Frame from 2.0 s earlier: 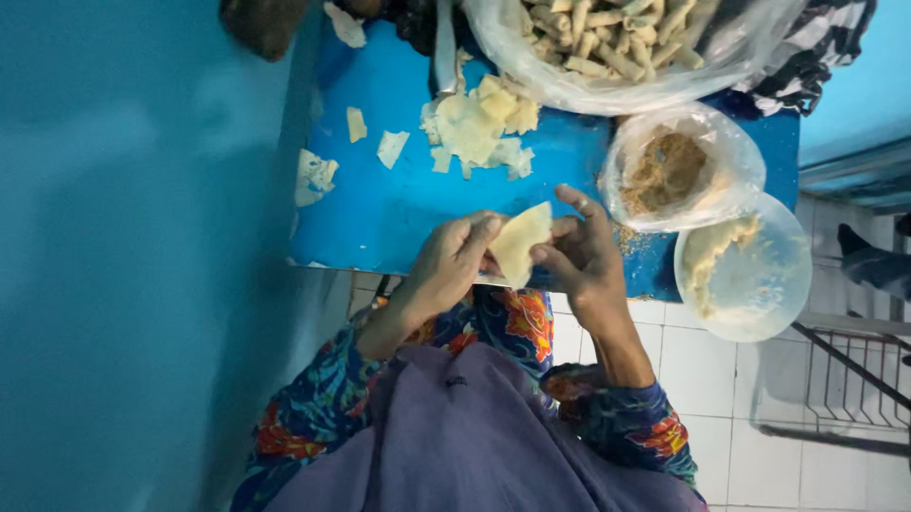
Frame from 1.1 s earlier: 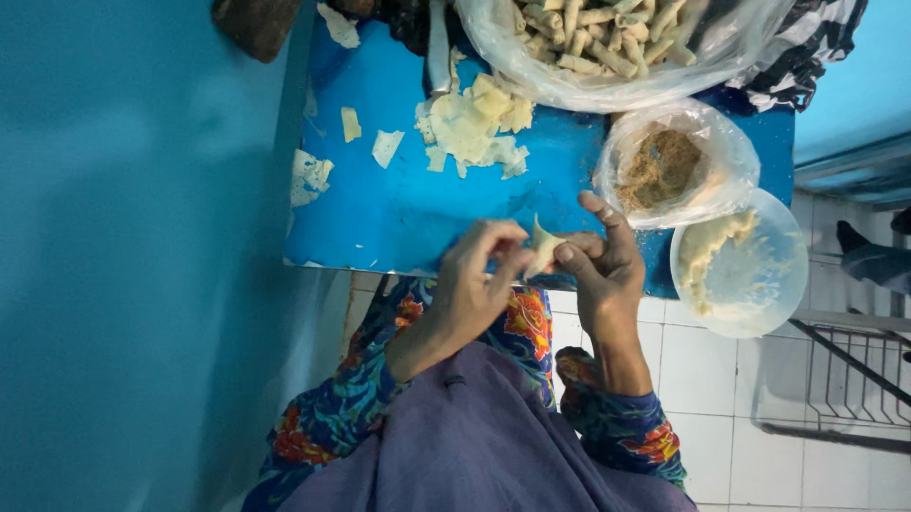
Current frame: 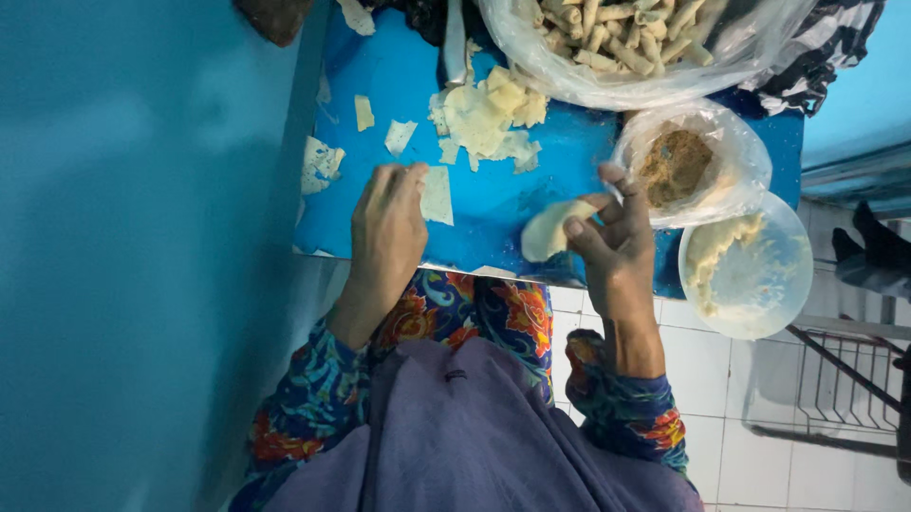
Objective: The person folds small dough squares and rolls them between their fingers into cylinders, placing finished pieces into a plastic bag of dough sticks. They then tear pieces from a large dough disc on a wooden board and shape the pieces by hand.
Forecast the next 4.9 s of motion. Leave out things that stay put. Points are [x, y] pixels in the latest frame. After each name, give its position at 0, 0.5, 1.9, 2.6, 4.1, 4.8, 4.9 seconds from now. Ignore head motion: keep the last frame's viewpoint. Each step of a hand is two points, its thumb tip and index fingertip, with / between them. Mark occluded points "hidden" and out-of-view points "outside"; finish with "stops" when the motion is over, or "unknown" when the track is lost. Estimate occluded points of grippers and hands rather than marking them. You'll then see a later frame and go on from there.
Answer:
pale fan-shaped dough wrapper: [549, 230] [532, 214] [546, 216] [534, 218] [520, 242] [563, 233] [568, 230]
small whitish dough scrap: [400, 137] [400, 137] [400, 137] [400, 137] [406, 140] [559, 214] hidden
left hand: [420, 183]/[419, 164] [507, 261]/[516, 237] [524, 255]/[541, 233] [517, 260]/[530, 240] [511, 276]/[522, 254] [554, 219]/[558, 198] [551, 223]/[562, 212]
right hand: [573, 226]/[606, 173] [651, 258]/[667, 221] [557, 244]/[540, 191] [538, 214]/[538, 205] [421, 126]/[396, 81] [573, 230]/[572, 177] [583, 230]/[580, 182]

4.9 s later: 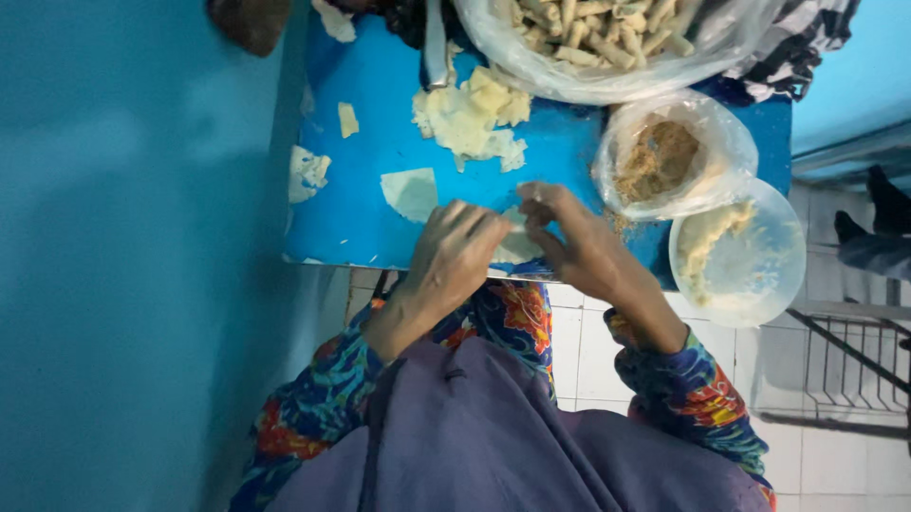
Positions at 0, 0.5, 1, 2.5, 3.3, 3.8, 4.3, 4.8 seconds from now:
pale fan-shaped dough wrapper: [517, 242] [517, 232] [495, 224] [491, 226] [496, 212] [504, 216] [510, 215] [512, 205]
left hand: [500, 234]/[509, 223] [500, 256]/[500, 243] [467, 252]/[477, 243] [463, 242]/[465, 235] [485, 252]/[493, 234] [495, 247]/[502, 227] [499, 209]/[499, 211] [494, 231]/[499, 220]
right hand: [533, 240]/[526, 192] [646, 149]/[657, 120] [642, 146]/[658, 122] [523, 233]/[528, 203] [513, 249]/[509, 216] [517, 225]/[518, 189] [517, 215]/[517, 163] [524, 221]/[524, 188]

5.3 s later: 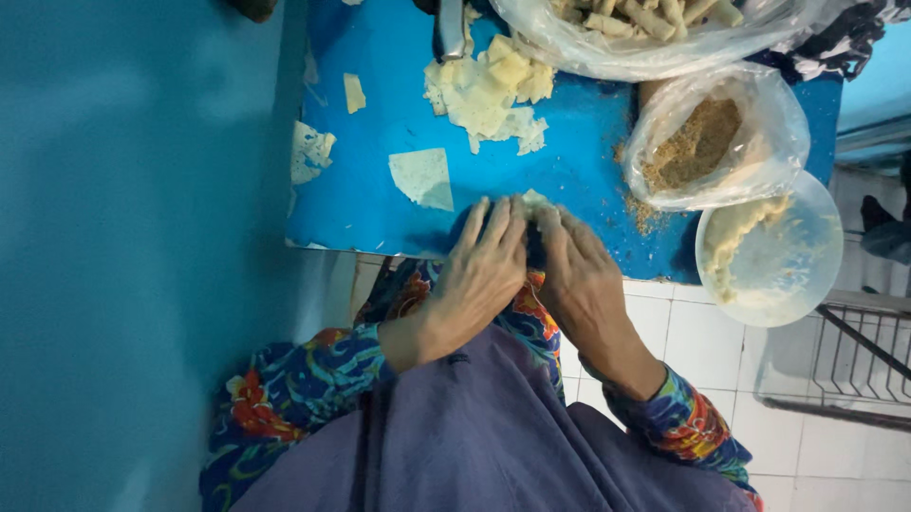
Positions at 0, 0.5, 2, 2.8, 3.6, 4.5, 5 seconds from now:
pale fan-shaped dough wrapper: [423, 178] [428, 184] [524, 225] [535, 235] [551, 222] [532, 230] [521, 231]
left hand: [509, 255]/[512, 216] [446, 224]/[431, 204] [505, 254]/[519, 232] [534, 241]/[519, 214] [522, 237]/[530, 214] [509, 262]/[514, 234] [496, 274]/[499, 250]
right hand: [546, 259]/[547, 212] [545, 226]/[549, 165] [549, 230]/[545, 193] [556, 246]/[580, 178] [554, 254]/[588, 183] [588, 227]/[567, 188] [546, 232]/[519, 190]

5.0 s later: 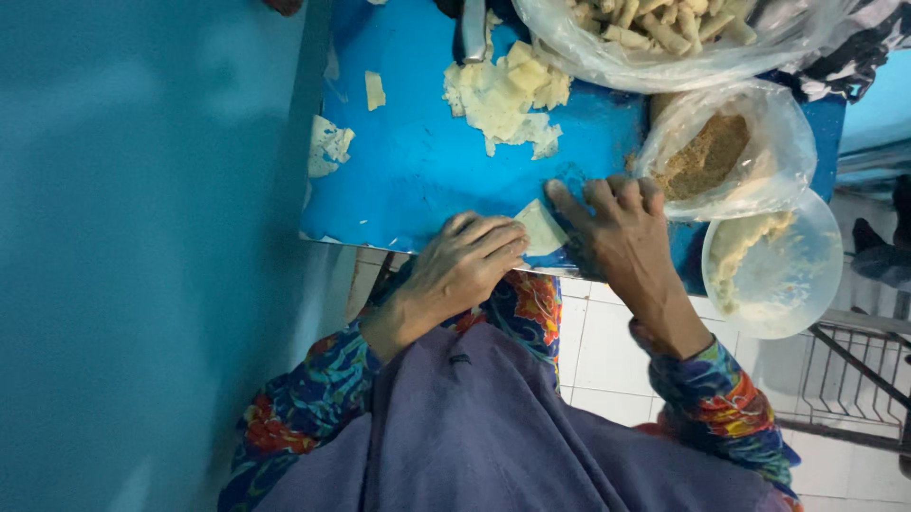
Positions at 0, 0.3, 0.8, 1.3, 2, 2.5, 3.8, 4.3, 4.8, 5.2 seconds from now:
pale fan-shaped dough wrapper: [538, 229] [536, 227] [537, 234] [520, 236] [547, 283] stops
ragged pale dough sheet: [492, 102] [492, 102] [492, 102] [479, 92] [540, 81] [571, 106] [516, 121] [486, 108] [535, 124] [503, 120]
yellowish dough wrapper piece: hidden hidden hidden hidden [486, 139] [516, 151] [468, 193] [462, 188] [474, 212] [474, 212]
left hand: [521, 267]/[525, 243] [514, 259]/[525, 240] [513, 261]/[525, 241] [503, 260]/[516, 239] [477, 169]/[493, 153] [501, 139]/[499, 136] [472, 143]/[474, 169] [434, 125]/[436, 124] [529, 112]/[528, 119] [503, 96]/[509, 108]
right hand: [570, 228]/[548, 186] [555, 250]/[534, 201] [554, 143]/[541, 115] [494, 108]/[483, 72] [576, 71]/[577, 15] [614, 109]/[616, 58] [533, 133]/[522, 87] [507, 103]/[490, 65] [565, 134]/[566, 68] [550, 145]/[560, 70]

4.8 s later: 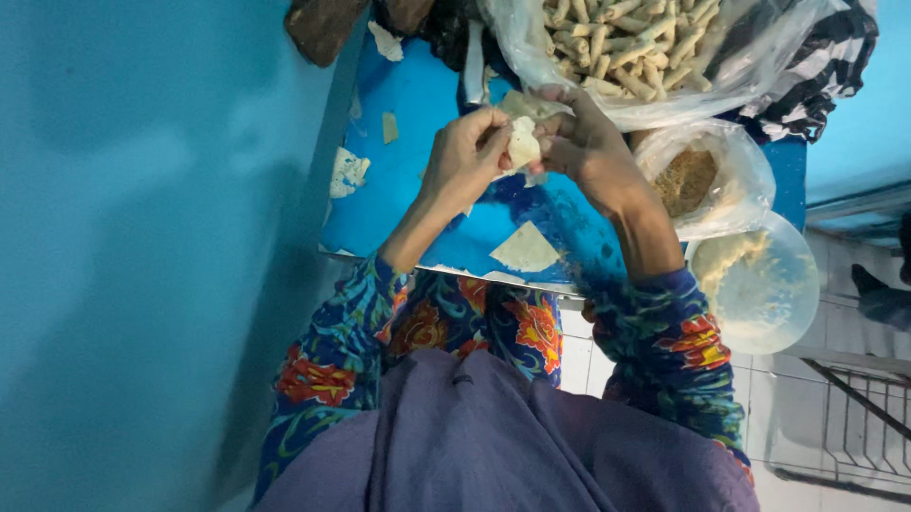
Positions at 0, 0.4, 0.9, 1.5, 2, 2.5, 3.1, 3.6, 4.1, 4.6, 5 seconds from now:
pale fan-shaped dough wrapper: [525, 249] [525, 249] [525, 249] [525, 249] [513, 233] [508, 222] [498, 215] [501, 215] [502, 211] [496, 209] [503, 214]
ragged pale dough sheet: [522, 145] [495, 141] [513, 145] [476, 147] stops
yellowish dough wrapper piece: [467, 208] [467, 208] [467, 208] [443, 174] [448, 113] stops
left hand: [512, 127]/[512, 135] [490, 114]/[496, 126] [514, 137]/[499, 143] [434, 155]/[428, 153] [489, 236]/[491, 223] [484, 261]/[492, 242] [483, 239]/[467, 228] [488, 238]/[472, 230] [497, 233]/[479, 232] [485, 231]/[476, 230] [495, 236]/[481, 232]
right hand: [542, 143]/[541, 91] [530, 154]/[538, 95] [526, 158]/[539, 91] [550, 210]/[569, 143] [586, 245]/[615, 191] [704, 195]/[719, 164] [645, 187]/[666, 143] [662, 191]/[674, 151] [658, 171]/[677, 145] [512, 240]/[505, 225] [544, 233]/[546, 215]

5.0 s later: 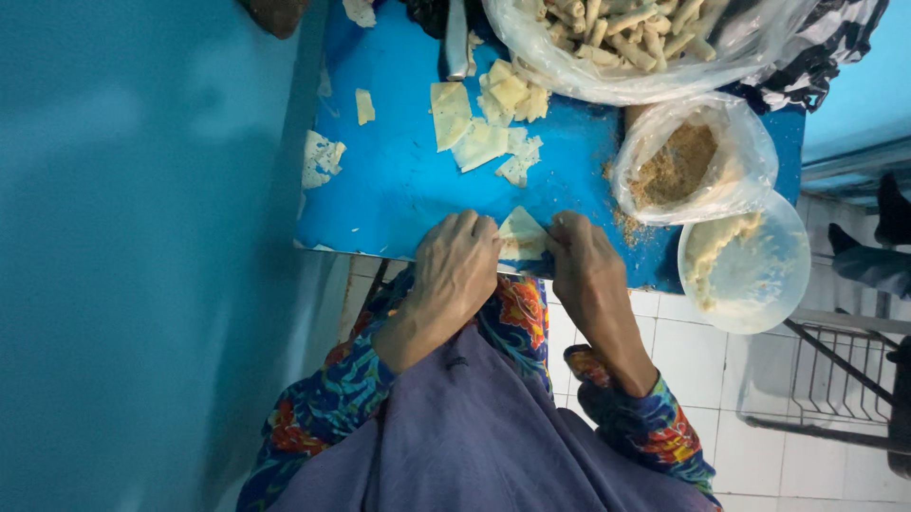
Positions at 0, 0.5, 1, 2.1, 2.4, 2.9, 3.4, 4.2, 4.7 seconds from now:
pale fan-shaped dough wrapper: [521, 236] [520, 234] [521, 232] [514, 222] [521, 215] [518, 215] [519, 211] [516, 214] [511, 216]
left hand: [502, 243]/[487, 239] [494, 245]/[494, 240] [493, 262]/[511, 239] [505, 254]/[517, 234] [509, 229]/[509, 231] [501, 243]/[509, 228] [502, 240]/[511, 221] [500, 252]/[497, 221] [477, 210]/[462, 162]
right hand: [554, 241]/[557, 223] [555, 237]/[553, 214] [556, 242]/[553, 211] [532, 240]/[527, 202] [528, 231]/[526, 187] [532, 236]/[531, 200] [528, 231]/[531, 184] [532, 261]/[530, 213] [550, 256]/[530, 196]

